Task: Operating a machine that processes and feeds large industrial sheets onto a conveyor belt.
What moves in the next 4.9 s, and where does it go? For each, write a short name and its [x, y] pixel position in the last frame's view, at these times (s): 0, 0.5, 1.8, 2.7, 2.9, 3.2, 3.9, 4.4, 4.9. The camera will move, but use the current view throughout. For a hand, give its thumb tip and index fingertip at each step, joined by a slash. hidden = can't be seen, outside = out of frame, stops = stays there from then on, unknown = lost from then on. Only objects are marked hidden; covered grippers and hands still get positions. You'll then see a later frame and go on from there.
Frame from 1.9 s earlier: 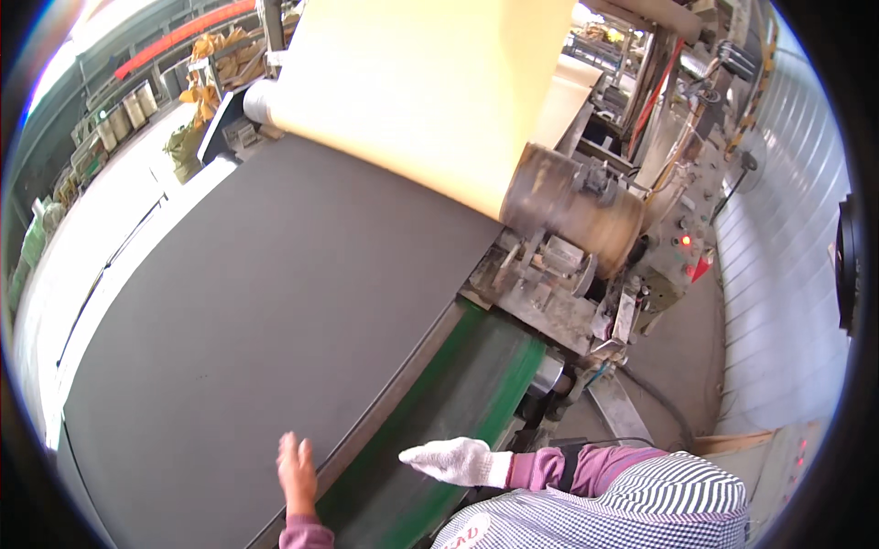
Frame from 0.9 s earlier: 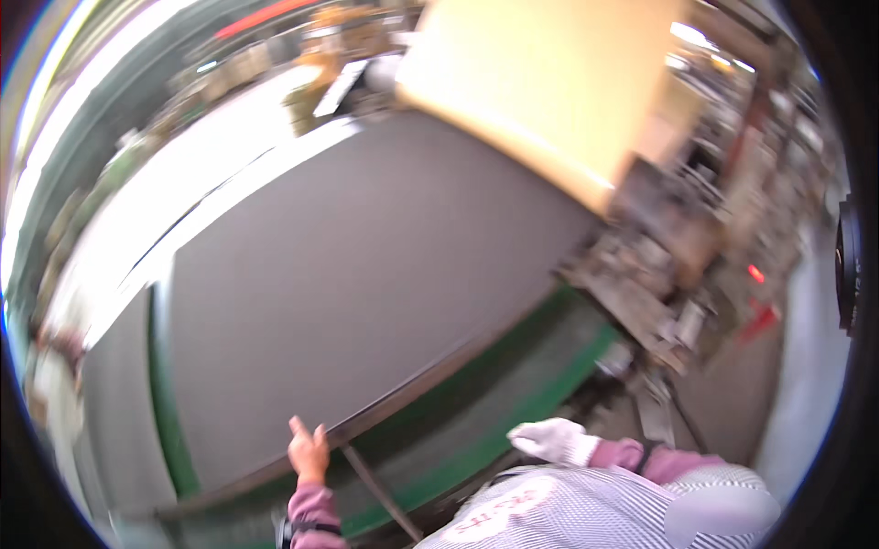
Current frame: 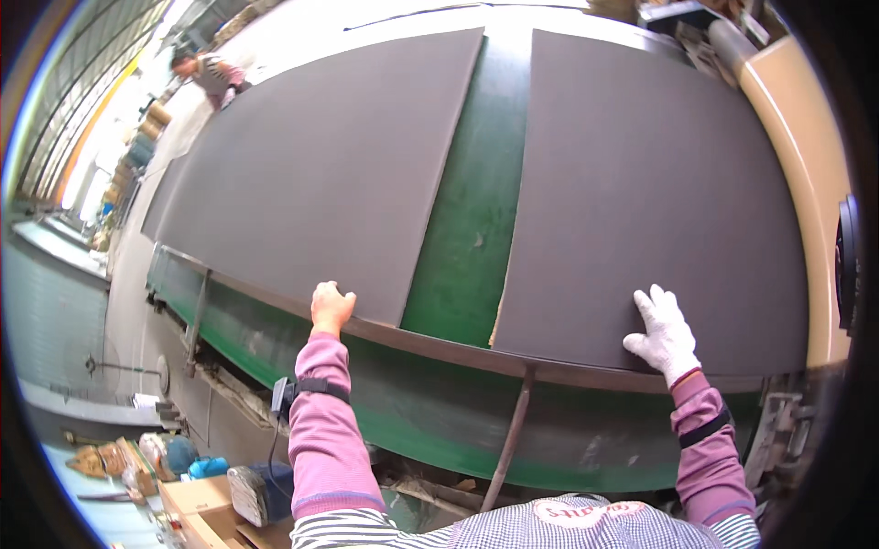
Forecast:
large dark gray sheet: [659, 199] [738, 230] [738, 230] hidden hidden hidden hidden hidden hidden
large dark gray sheet: [323, 178] [409, 167] [761, 235] [608, 213] [619, 225] [640, 215] [722, 238] [714, 209] [752, 244]
large dark gray sheet: hidden hidden hidden [123, 183] [123, 183] [123, 183] [123, 183] [299, 165] [650, 152]
left hand: [349, 292]/[335, 289] [487, 327]/[481, 309] [592, 354]/[595, 328] [584, 345]/[560, 347] [633, 362]/[609, 358] [554, 337]/[538, 330] [656, 380]/[644, 354] [352, 270]/[332, 269] [466, 290]/[454, 266]
right hand: [635, 342]/[643, 294] [574, 338]/[590, 304] [765, 359]/[768, 348] [708, 428]/[703, 426] [683, 440]/[677, 437] [700, 438]/[695, 432] [693, 415]/[690, 406] [658, 330]/[667, 292] [660, 325]/[679, 291]

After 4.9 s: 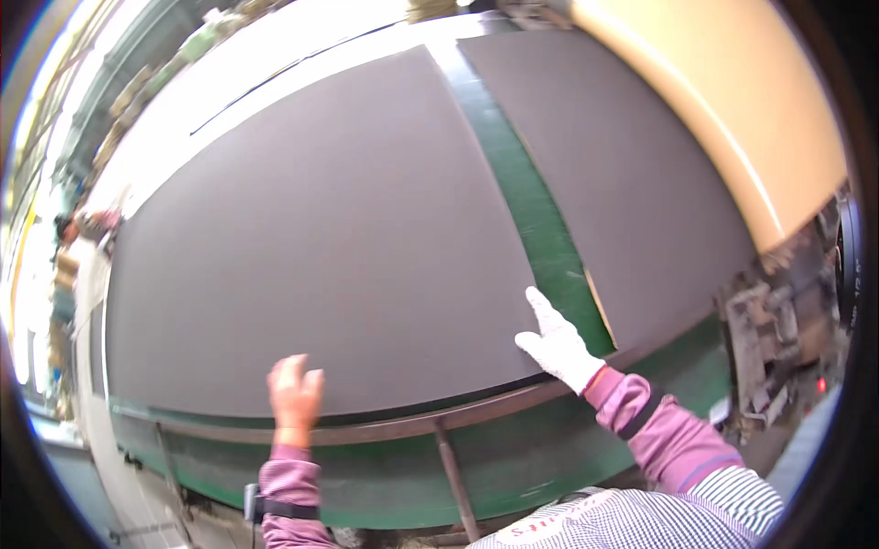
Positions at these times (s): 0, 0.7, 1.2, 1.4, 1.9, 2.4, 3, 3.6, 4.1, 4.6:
large dark gray sheet: [316, 240] [648, 194] [599, 180] [613, 197] [381, 269] [442, 234] [525, 221] [595, 197] [615, 148] [667, 147]
large dark gray sheet: hidden hidden hidden hidden [93, 355] [93, 355] [93, 355] [255, 275] [228, 325] [311, 298]
left hand: [319, 375]/[300, 357] [409, 384]/[397, 362] [463, 376]/[446, 361] [486, 377]/[480, 359] [479, 363]/[449, 374] [412, 381]/[392, 392] [519, 371]/[500, 360] [373, 388]/[346, 380] [329, 398]/[316, 399] [355, 408]/[349, 404]
right hand: [516, 342]/[532, 294] [649, 316]/[657, 291] [694, 274]/[687, 257] [643, 377]/[640, 354] [619, 441]/[610, 442] [645, 424]/[639, 425] [649, 415]/[642, 411] [506, 374]/[499, 342] [603, 318]/[595, 292] [680, 276]/[675, 255]

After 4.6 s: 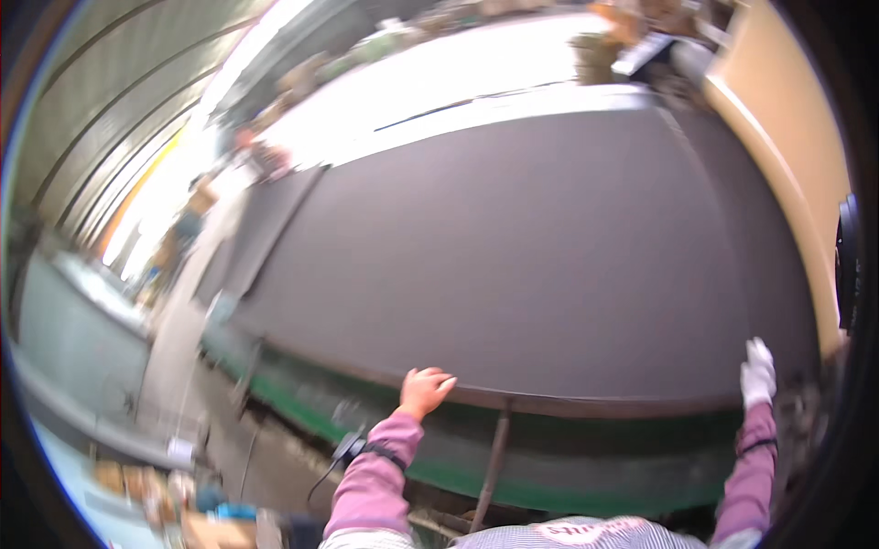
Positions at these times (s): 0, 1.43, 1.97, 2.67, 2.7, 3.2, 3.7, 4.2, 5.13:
large dark gray sheet: [494, 247] [621, 274] [640, 288] [601, 301] [601, 301] [601, 301] [601, 301] [601, 301] hidden
large dark gray sheet: [268, 226] [268, 226] [268, 226] [311, 297] [320, 295] [334, 305] [427, 279] [562, 267] [613, 267]
left hand: [454, 380]/[449, 378] [535, 368]/[520, 370] [496, 376]/[486, 361] [511, 367]/[492, 339] [498, 365]/[478, 339] [510, 372]/[495, 368] [404, 369]/[397, 377] [436, 380]/[438, 362] [462, 362]/[451, 370]
right hand: [747, 366]/[749, 345] outside outside outside outside [645, 535]/[643, 538] outside outside outside

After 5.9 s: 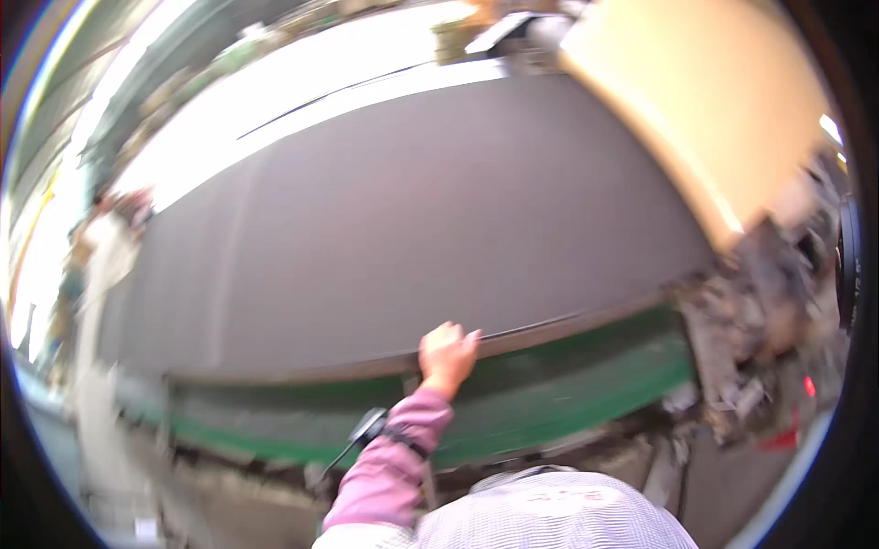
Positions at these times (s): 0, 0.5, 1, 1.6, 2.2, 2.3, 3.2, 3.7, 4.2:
large dark gray sheet: [453, 220] [509, 209] [614, 175] [614, 175] [614, 175] [614, 175] hidden hidden hidden
large dark gray sheet: [172, 281] [172, 281] [248, 252] [324, 238] [344, 222] [412, 202] [507, 189] [409, 218] [515, 194]
left hand: [476, 335]/[458, 338] [414, 342]/[394, 340] [374, 331]/[362, 322] [383, 349]/[363, 339] [359, 360]/[354, 353] [366, 361]/[364, 351] [456, 333]/[456, 315] [479, 327]/[463, 311] [417, 336]/[402, 333]
right hand: [612, 491]/[610, 495] [600, 510]/[600, 512] [650, 426]/[652, 413] [493, 318]/[499, 291] [616, 278]/[611, 255] [627, 273]/[625, 264] [597, 421]/[597, 415] [616, 421]/[612, 423] [620, 412]/[618, 410]

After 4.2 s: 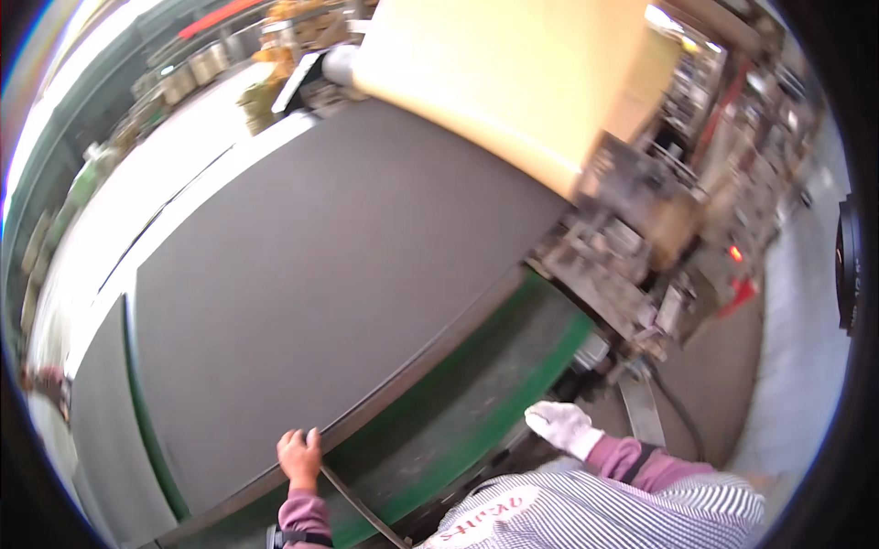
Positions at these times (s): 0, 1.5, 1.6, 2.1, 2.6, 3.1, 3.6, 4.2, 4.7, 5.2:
large dark gray sheet: [330, 268] [307, 262] [307, 262] [307, 262] [307, 262] hidden hidden hidden hidden hidden
large dark gray sheet: [110, 425] [165, 417] [171, 411] [259, 316] [319, 294] [413, 209] [426, 189] [426, 189] [384, 237] [375, 254]
left hand: [312, 428]/[300, 429] [248, 482]/[243, 484] [258, 476]/[256, 479] [300, 466]/[297, 458] [378, 395]/[368, 390] [422, 319]/[409, 326] [451, 293]/[443, 294] [450, 295]/[443, 292] [381, 374]/[377, 362] [337, 413]/[335, 418]
right hand: [534, 419]/[534, 415] [390, 370]/[367, 343] [409, 352]/[386, 324] [452, 331]/[445, 315] [581, 402]/[578, 390] [700, 305]/[701, 300] [729, 243]/[730, 236] [727, 244]/[728, 237] [673, 413]/[676, 414] [550, 397]/[545, 390]

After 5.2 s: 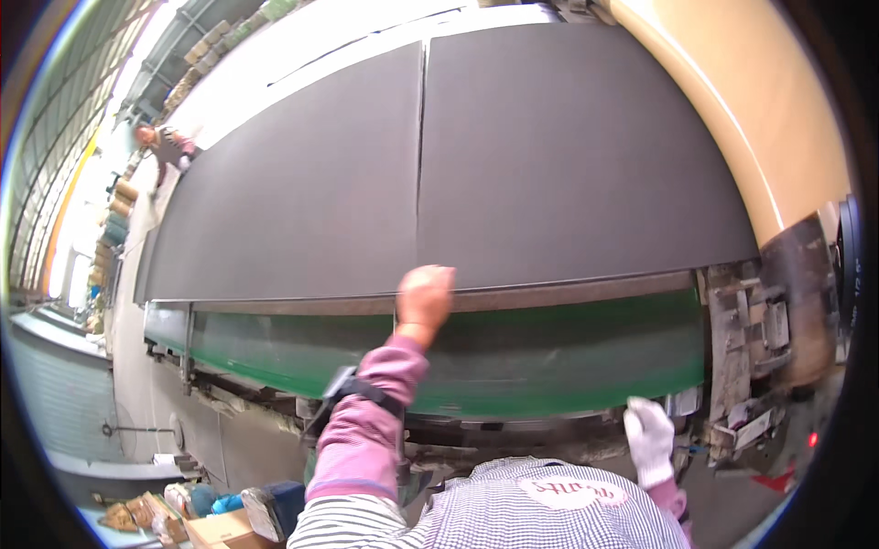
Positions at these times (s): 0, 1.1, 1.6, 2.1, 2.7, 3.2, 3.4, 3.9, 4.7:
large dark gray sheet: [288, 192] [435, 162] [514, 155] [505, 158] [431, 162] [475, 158] [656, 145] stops
large dark gray sheet: hidden hidden hidden hidden [227, 206] [227, 206] [227, 206] [290, 200] [308, 194]
left hand: [448, 279]/[442, 282] [340, 293]/[339, 295] [431, 296]/[431, 285] [375, 282]/[369, 287] [420, 288]/[415, 278] [468, 291]/[461, 274] [346, 257]/[344, 256] [336, 292]/[329, 292] [338, 289]/[336, 287]
right hand: [631, 415]/[634, 404] [661, 252]/[663, 234] [597, 338]/[601, 326] [556, 375]/[559, 369] [574, 362]/[570, 362] [575, 360]/[574, 356] [594, 344]/[591, 345] [480, 292]/[476, 277] [582, 258]/[578, 228]

